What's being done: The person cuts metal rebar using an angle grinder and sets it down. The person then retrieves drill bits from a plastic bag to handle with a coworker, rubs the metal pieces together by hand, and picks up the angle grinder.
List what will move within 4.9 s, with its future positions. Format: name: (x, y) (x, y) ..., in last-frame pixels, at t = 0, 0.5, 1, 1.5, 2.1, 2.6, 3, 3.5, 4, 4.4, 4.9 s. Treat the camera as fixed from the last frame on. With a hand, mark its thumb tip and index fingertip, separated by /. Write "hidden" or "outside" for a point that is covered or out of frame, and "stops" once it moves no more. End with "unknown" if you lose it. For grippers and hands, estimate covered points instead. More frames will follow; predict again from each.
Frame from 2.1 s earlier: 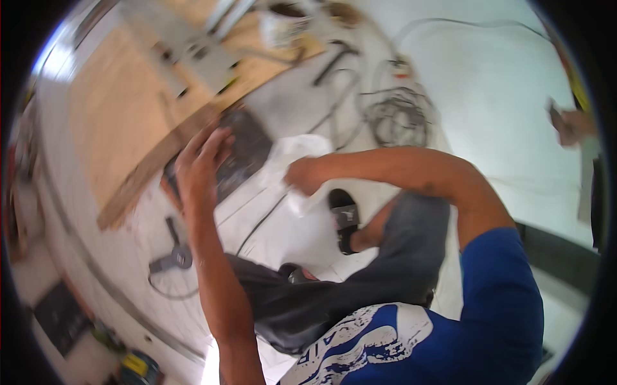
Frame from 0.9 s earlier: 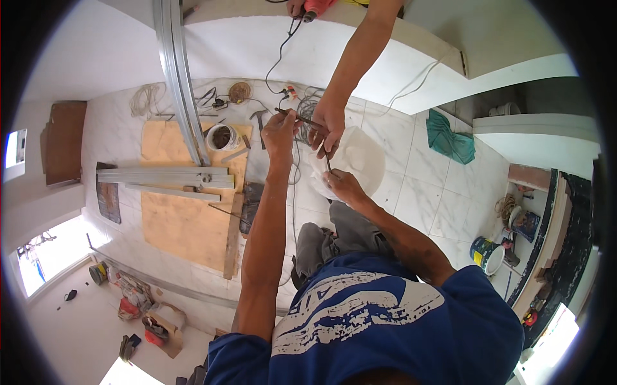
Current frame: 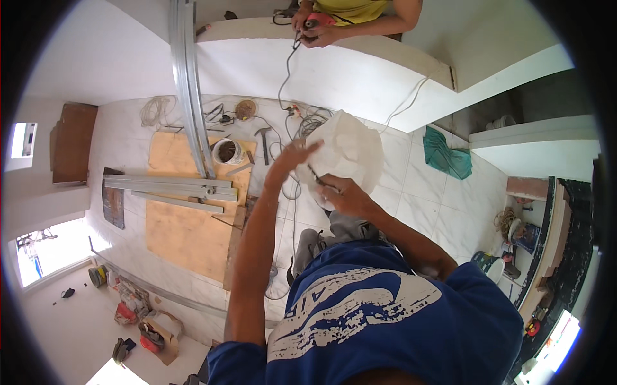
white plastic bag: (345, 156) (282, 220) (278, 266) (281, 265) (309, 264) (312, 273) (316, 273) (290, 286) (270, 311) (278, 324) (307, 341)
slim metal drill bit: (317, 177) (296, 235) (277, 239) (276, 238) hidden hidden hidden hidden hidden hidden hidden
left hand: (319, 139)/(313, 138) (242, 213)/(238, 203) (241, 289)/(237, 272) (249, 309)/(239, 299) (290, 322)/(292, 304) (297, 325)/(299, 304) (306, 314)/(301, 307) (242, 319)/(252, 316) (225, 330)/(230, 325) (257, 346)/(248, 344) (302, 371)/(309, 364)
right hand: (319, 187)/(316, 183) (292, 261)/(295, 259) (271, 268)/(275, 275) (274, 263)/(280, 255) (307, 254)/(306, 248) (311, 266)/(312, 258) (305, 273)/(309, 265) (306, 281)/(311, 270) (301, 303)/(309, 283) (319, 288)/(313, 286) (325, 308)/(319, 315)

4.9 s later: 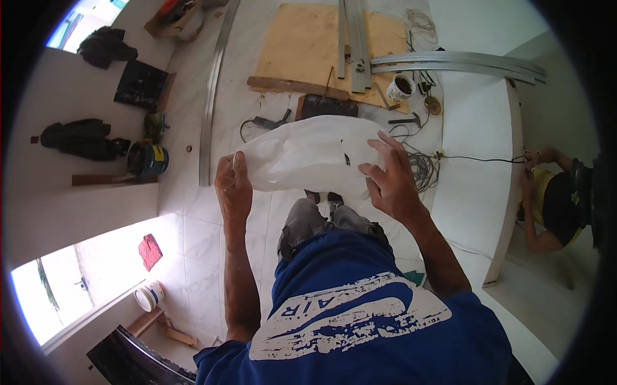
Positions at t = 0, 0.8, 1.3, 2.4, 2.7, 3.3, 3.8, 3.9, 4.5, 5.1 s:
white plastic bag: (313, 154) (227, 280) (205, 306) (157, 306) (150, 296) (117, 269) (110, 250) (108, 250) (99, 243) (103, 240)
left hand: (241, 151)/(245, 162) (199, 293)/(209, 273) (211, 305)/(210, 290) (141, 312)/(146, 302) (142, 307)/(144, 294) (116, 271)/(102, 264) (114, 262)/(110, 256) (109, 261)/(109, 257) (87, 251)/(95, 249) (90, 254)/(92, 243)
right hand: (372, 173)/(368, 167) (238, 275)/(234, 261) (201, 323)/(193, 317) (158, 303)/(155, 299) (144, 290)/(146, 290) (113, 268)/(115, 261) (109, 249)/(111, 246) (106, 246)/(107, 244) (102, 230)/(99, 230) (116, 233)/(114, 229)

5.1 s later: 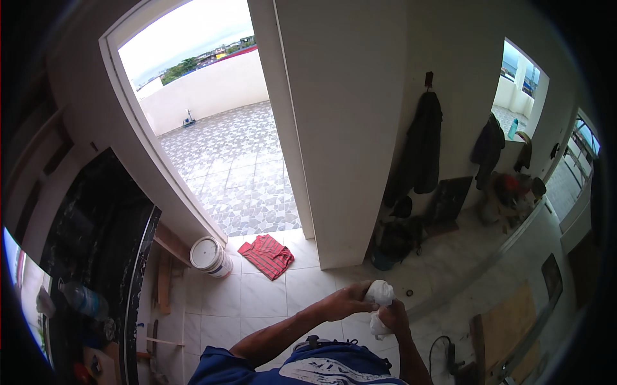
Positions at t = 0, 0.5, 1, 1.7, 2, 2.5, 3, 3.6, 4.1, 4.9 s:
white plastic bag: (380, 300) (370, 313) (377, 302) (387, 309) (378, 294) (360, 298) (364, 317) (356, 302) (359, 293) (362, 292)
left hand: (379, 303)/(382, 290) (354, 303)/(356, 299) (366, 292)/(370, 290) (365, 314)/(371, 310) (363, 294)/(365, 294) (354, 297)/(351, 293) (350, 315)/(356, 315) (340, 301)/(355, 298) (345, 291)/(355, 290) (355, 294)/(354, 293)
right hand: (379, 306)/(380, 298) (372, 315)/(378, 312) (363, 308)/(363, 306) (385, 283)/(382, 288) (374, 277)/(368, 290) (356, 309)/(362, 304) (359, 297)/(364, 294) (360, 281)/(362, 285) (359, 282)/(358, 287) (367, 295)/(370, 292)

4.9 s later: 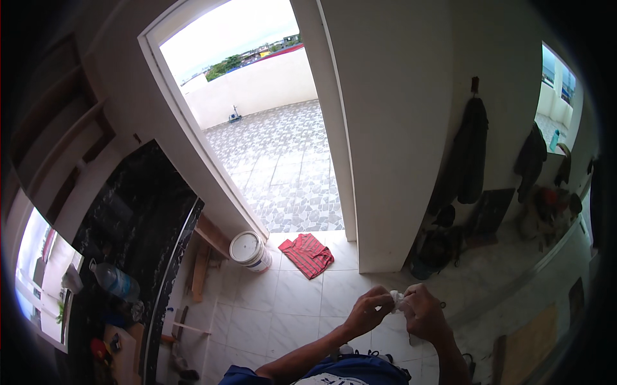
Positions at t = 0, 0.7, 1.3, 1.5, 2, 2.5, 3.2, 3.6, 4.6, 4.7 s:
white plastic bag: (398, 301) (410, 300) (410, 298) (410, 300) (403, 293) (424, 297) (454, 325) (461, 332) (459, 261) (453, 251)
left hand: (391, 302)/(391, 301) (400, 302)/(402, 297) (401, 304)/(404, 295) (400, 306)/(404, 297) (398, 298)/(400, 294) (416, 300)/(420, 295) (454, 325)/(454, 321) (462, 336)/(462, 329) (459, 263)/(457, 260) (452, 251)/(450, 248)
right hand: (404, 305)/(407, 302) (414, 294)/(414, 293) (415, 290)/(423, 287) (416, 290)/(424, 287) (414, 292)/(415, 288) (418, 306)/(429, 299) (455, 325)/(455, 325) (469, 330)/(472, 326) (485, 314)/(485, 317) (485, 320)/(484, 323)

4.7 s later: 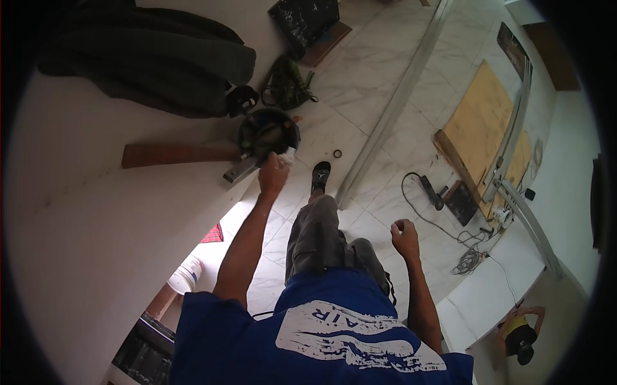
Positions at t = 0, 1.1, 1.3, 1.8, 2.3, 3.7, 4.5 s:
right hand: (393, 223)/(397, 221) (417, 244)/(415, 246) (418, 240)/(421, 241) (460, 206)/(454, 206) (443, 184)/(439, 182) (489, 162)/(486, 161) (479, 166)/(477, 165)

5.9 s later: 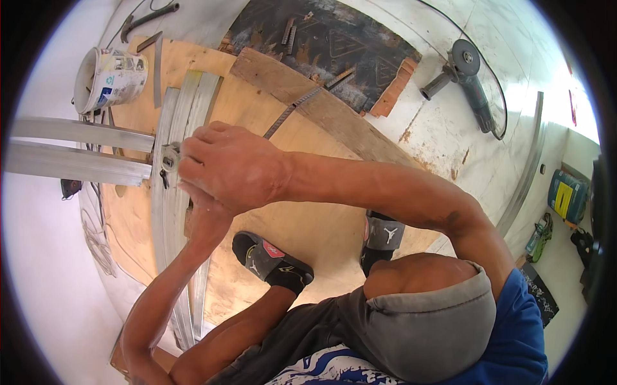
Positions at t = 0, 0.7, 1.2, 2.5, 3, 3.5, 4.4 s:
long rebar rod: (270, 132) (278, 139) (275, 139) (252, 106) (264, 100) (274, 96) (244, 106)
left hand: (227, 193)/(220, 180) (231, 191)/(231, 187) (253, 186)/(259, 199) (242, 126)/(234, 135) (260, 124)/(256, 121) (268, 107)/(269, 112) (248, 124)/(255, 131)
right hand: (195, 186)/(201, 173) (195, 178)/(200, 167) (187, 183)/(198, 170) (240, 171)/(246, 166) (243, 143)/(245, 134) outside (294, 10)/(288, 2)

